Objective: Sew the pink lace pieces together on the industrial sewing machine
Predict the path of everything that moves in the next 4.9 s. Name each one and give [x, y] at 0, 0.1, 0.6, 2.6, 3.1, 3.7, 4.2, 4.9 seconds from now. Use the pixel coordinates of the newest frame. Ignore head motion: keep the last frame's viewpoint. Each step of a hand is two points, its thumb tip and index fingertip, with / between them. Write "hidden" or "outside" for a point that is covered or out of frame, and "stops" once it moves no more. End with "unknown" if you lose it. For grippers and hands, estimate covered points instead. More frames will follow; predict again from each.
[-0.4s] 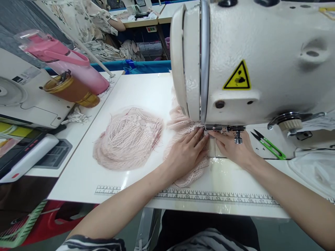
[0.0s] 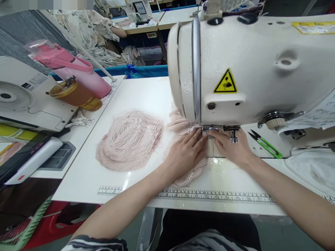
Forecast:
pink lace piece: [191, 164] [190, 164] [186, 153] [183, 136] [183, 134] [183, 134] [183, 132] [183, 131]
left hand: [205, 150]/[206, 136] [205, 150]/[206, 136] [194, 185]/[195, 185] [194, 157]/[204, 142] [193, 154]/[201, 140] [199, 156]/[203, 139] [201, 153]/[206, 138] [195, 153]/[204, 143]
right hand: [217, 136]/[209, 133] [218, 135]/[210, 135] [217, 149]/[212, 156] unknown

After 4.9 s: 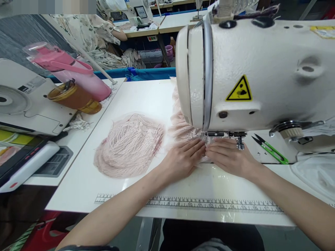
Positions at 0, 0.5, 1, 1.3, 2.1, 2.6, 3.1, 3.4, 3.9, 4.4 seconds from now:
left hand: [198, 158]/[207, 147] [193, 154]/[204, 144] [196, 155]/[204, 142] [199, 155]/[204, 142] [202, 153]/[209, 146] [194, 150]/[202, 147] [198, 150]/[198, 153] [197, 154]/[205, 148] [195, 154]/[204, 146] [196, 154]/[203, 144]
right hand: [213, 152]/[208, 156] [211, 151]/[203, 154] [212, 148]/[206, 151] [214, 146]/[207, 146] [216, 144]/[207, 140] [213, 148]/[205, 149] [209, 149]/[203, 151] [209, 151]/[205, 156] stops

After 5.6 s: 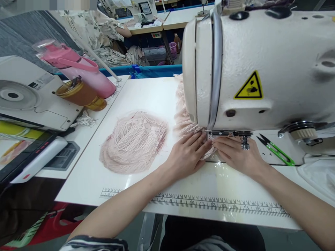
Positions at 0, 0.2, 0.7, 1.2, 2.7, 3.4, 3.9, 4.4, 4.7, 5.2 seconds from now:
left hand: [205, 155]/[211, 142] [205, 154]/[212, 141] [199, 152]/[209, 142] [198, 149]/[207, 140] [202, 150]/[206, 139] [205, 150]/[211, 140] [198, 148]/[206, 142] [198, 147]/[204, 138] [201, 149]/[205, 139] [204, 150]/[206, 139]
right hand: [220, 145]/[216, 145] [220, 145]/[215, 144] [220, 143]/[213, 143] [212, 150]/[206, 153] [223, 142]/[215, 145] [220, 141]/[212, 142] [211, 151]/[209, 146] [212, 149]/[211, 143] stops

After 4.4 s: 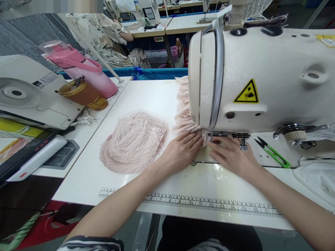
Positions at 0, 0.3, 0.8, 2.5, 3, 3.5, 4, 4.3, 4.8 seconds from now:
pink lace piece: [134, 142] [134, 142] [134, 142] [134, 142] [142, 139] [198, 175] [197, 168] [194, 159] [193, 157]
left hand: [198, 147]/[204, 140] [200, 150]/[204, 140] [203, 151]/[206, 140] [170, 129]/[175, 121] [138, 134]/[145, 141] [213, 174]/[214, 160] [205, 158]/[211, 145] [206, 151]/[210, 140] [207, 151]/[210, 142]
right hand: [212, 150]/[210, 144] [211, 150]/[210, 141] [211, 150]/[210, 143] [220, 144]/[217, 140] [219, 142]/[217, 139] [222, 146]/[210, 143] [226, 146]/[214, 149] [223, 145]/[211, 143] [223, 146]/[211, 137]

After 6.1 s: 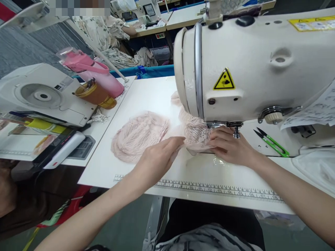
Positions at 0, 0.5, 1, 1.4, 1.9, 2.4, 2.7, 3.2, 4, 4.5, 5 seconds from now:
pink lace piece: [197, 136] [195, 135] [193, 135] [194, 134] [193, 133] [191, 132] [192, 131] [191, 130] [190, 129] stops
left hand: [179, 149]/[184, 147] [200, 139]/[197, 146] [203, 144]/[208, 137] [202, 144]/[210, 137] [197, 143]/[208, 136] [195, 140]/[207, 134] [197, 141]/[206, 133] [201, 142]/[205, 132] [201, 142]/[208, 133] [198, 140]/[204, 135] [196, 139]/[203, 133]

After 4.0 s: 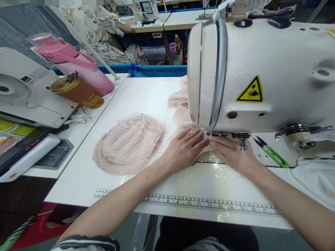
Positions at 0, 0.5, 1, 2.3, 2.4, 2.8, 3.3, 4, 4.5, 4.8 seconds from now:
left hand: [202, 150]/[208, 140] [198, 149]/[205, 142] [196, 148]/[203, 141] [203, 153]/[205, 140] [203, 153]/[206, 139] [202, 151]/[205, 148] [199, 150]/[203, 145] [201, 162]/[194, 166] [203, 164]/[209, 143] [200, 161]/[209, 145]
right hand: [218, 145]/[212, 147] [210, 149]/[203, 151] [212, 149]/[205, 151] [217, 144]/[215, 142] [217, 144]/[215, 143] [219, 144]/[214, 144] [215, 148]/[209, 149] [211, 163]/[209, 169] [213, 160]/[207, 165] [208, 161]/[205, 165]

